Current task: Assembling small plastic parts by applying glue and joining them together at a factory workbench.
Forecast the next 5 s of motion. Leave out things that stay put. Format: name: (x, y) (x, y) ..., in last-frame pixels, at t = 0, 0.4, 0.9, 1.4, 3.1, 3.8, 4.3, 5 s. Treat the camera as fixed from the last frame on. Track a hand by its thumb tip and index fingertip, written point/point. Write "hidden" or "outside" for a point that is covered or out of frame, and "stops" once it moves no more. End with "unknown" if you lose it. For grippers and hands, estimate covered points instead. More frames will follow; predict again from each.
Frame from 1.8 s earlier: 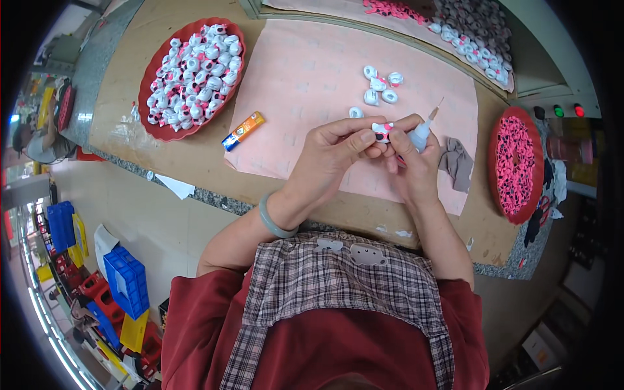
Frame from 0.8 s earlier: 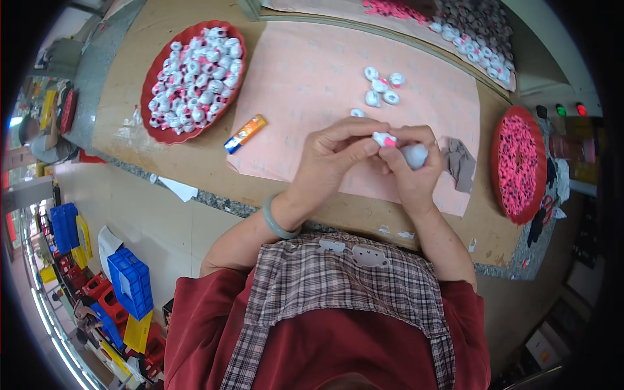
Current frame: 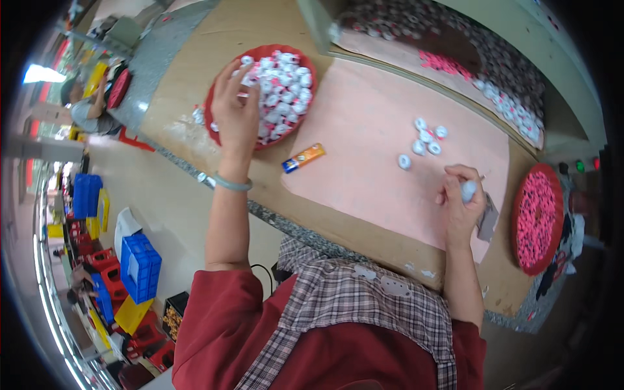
needle-tip glue bottle: (469, 190) (480, 190) (461, 181) (473, 185) (475, 206) stops
white plastic cat head: (404, 161) (408, 162) (407, 164) (417, 173) (418, 177) (419, 178) (420, 178) (415, 177)
left hand: (259, 87)/(259, 73) (400, 160)/(411, 154) (405, 173)/(414, 158) (407, 170)/(418, 158) (409, 178)/(421, 164) unknown
right hand: (449, 175)/(451, 170) (462, 173)/(460, 169) (456, 177)/(454, 162) (467, 182)/(473, 172) (472, 211)/(493, 182) (468, 211)/(488, 185) (467, 209)/(484, 183) (467, 212)/(488, 188)

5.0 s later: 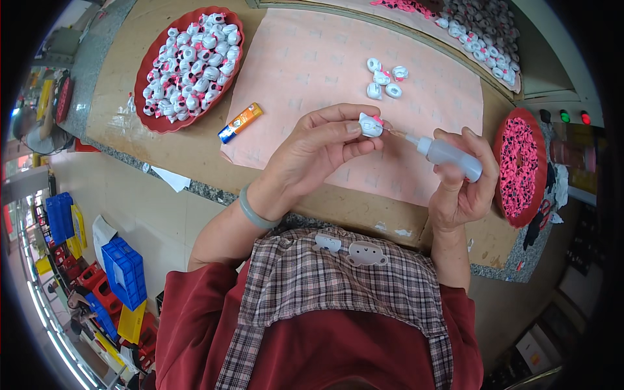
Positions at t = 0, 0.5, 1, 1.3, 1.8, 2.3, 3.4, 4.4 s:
needle-tip glue bottle: (450, 157) (451, 159) (450, 159) (449, 159) (448, 153) hidden (445, 148) (445, 74)
white plastic cat head: (371, 125) (371, 127) (367, 123) (366, 121) (368, 124) (370, 125) (368, 126) (361, 113)
left hand: (354, 125)/(374, 110) (352, 125)/(375, 110) (348, 122)/(371, 107) (348, 121)/(370, 106) (349, 121)/(373, 111) (350, 122)/(374, 113) (351, 125)/(374, 115) (347, 114)/(368, 101)

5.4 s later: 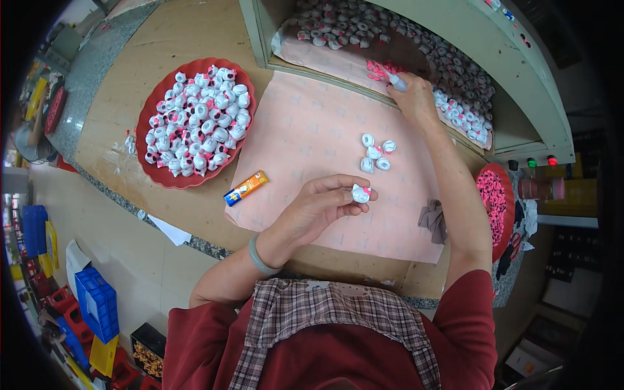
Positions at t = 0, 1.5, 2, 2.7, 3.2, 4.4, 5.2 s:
needle-tip glue bottle: (397, 82) (406, 195) (394, 207) (393, 196) (382, 200) (390, 188) (389, 189)
left hand: (350, 193)/(366, 183) (361, 197)/(368, 179) (360, 202)/(366, 181) (358, 202)/(367, 184) (351, 197)/(358, 182) (354, 191)/(362, 175) (358, 191)/(367, 179)
right hand: (391, 87)/(395, 74) (379, 196)/(383, 189) (369, 200)/(376, 194) (368, 201)/(376, 192) (357, 198)/(367, 192) (366, 188)/(373, 184) (367, 184)/(371, 184)

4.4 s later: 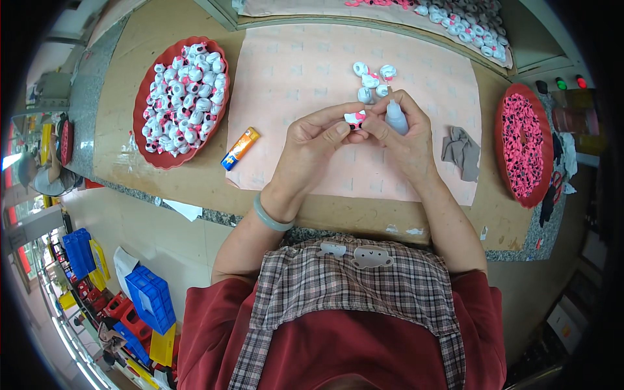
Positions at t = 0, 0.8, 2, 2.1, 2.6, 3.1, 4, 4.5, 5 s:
needle-tip glue bottle: (396, 117) (397, 119) (431, 110) (427, 111) (429, 115) (447, 122) (434, 125) stops
white plastic cat head: (360, 69) (360, 69) (351, 65) (347, 68) (358, 100) (362, 108) stops
left hand: (350, 125)/(360, 107) (357, 125)/(365, 110) (348, 72)/(356, 58) (350, 72)/(352, 58) (354, 109)/(361, 83) (357, 114)/(364, 89) (360, 120)/(365, 98) (357, 119)/(362, 97) (358, 119)/(361, 96)
right hand: (366, 121)/(375, 115) (369, 117)/(375, 116) (408, 104)/(404, 98) (409, 105)/(406, 97) (417, 112)/(423, 89) (449, 122)/(458, 88) (436, 128)/(446, 94) stops

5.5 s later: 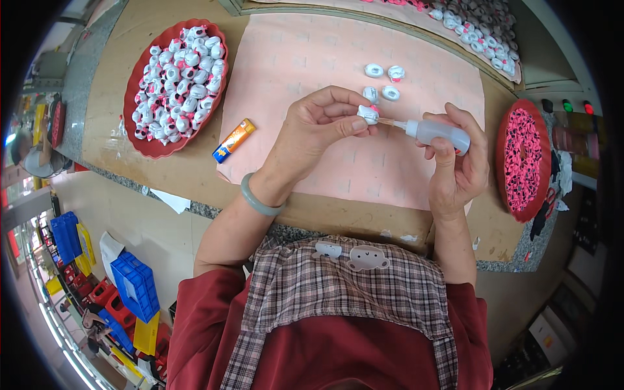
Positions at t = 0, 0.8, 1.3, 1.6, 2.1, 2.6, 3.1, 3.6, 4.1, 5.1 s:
needle-tip glue bottle: (439, 135) (448, 137) (446, 135) (446, 136) (441, 133) (445, 103) (398, 9) outside (442, 69) (411, 136)
white plastic cat head: (368, 115) hidden hidden (362, 112) (366, 113) (361, 110) (366, 111) (371, 114) (362, 102) (368, 117)
tiny pink toy sunglasses: hidden hidden hidden hidden hidden hidden hidden hidden (406, 68) (376, 124)
right hand: (441, 135)/(452, 105) (452, 140)/(462, 107) (448, 137)/(457, 106) (448, 137)/(460, 106) (443, 135)/(452, 103) (437, 101)/(446, 86) (388, 15)/(386, 3) outside (418, 63)/(409, 63) (380, 128)/(388, 122)

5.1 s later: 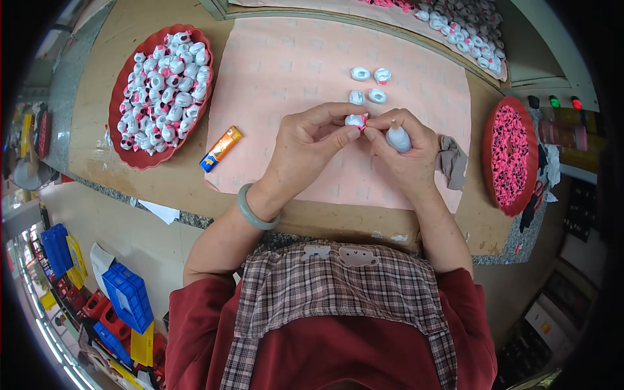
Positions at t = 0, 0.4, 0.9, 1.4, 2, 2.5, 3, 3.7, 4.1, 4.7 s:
needle-tip glue bottle: (398, 138) (396, 135) (385, 135) (393, 123) (384, 132) (395, 118) (392, 125) (401, 119) (405, 121) (425, 110)
tiny pink toy sunglasses: (363, 128) (361, 131) (356, 125) (351, 118) (357, 119) (362, 120) hidden hidden hidden hidden
left hand: (355, 132)/(363, 110) (354, 131)/(364, 112) (348, 127)/(353, 110) (341, 114)/(353, 97) (351, 126)/(360, 111) (348, 117)/(362, 100) (350, 123)/(357, 104) (166, 99)/(159, 79) outside (360, 74)/(372, 64)
right hand: (367, 131)/(375, 125) (365, 130)/(380, 119) (354, 129)/(369, 120) (366, 121)/(372, 109) (356, 128)/(363, 117) (375, 115)/(371, 109) (366, 119)/(367, 114) (385, 108)/(376, 107) (385, 112)/(378, 112) (407, 95)/(402, 101)

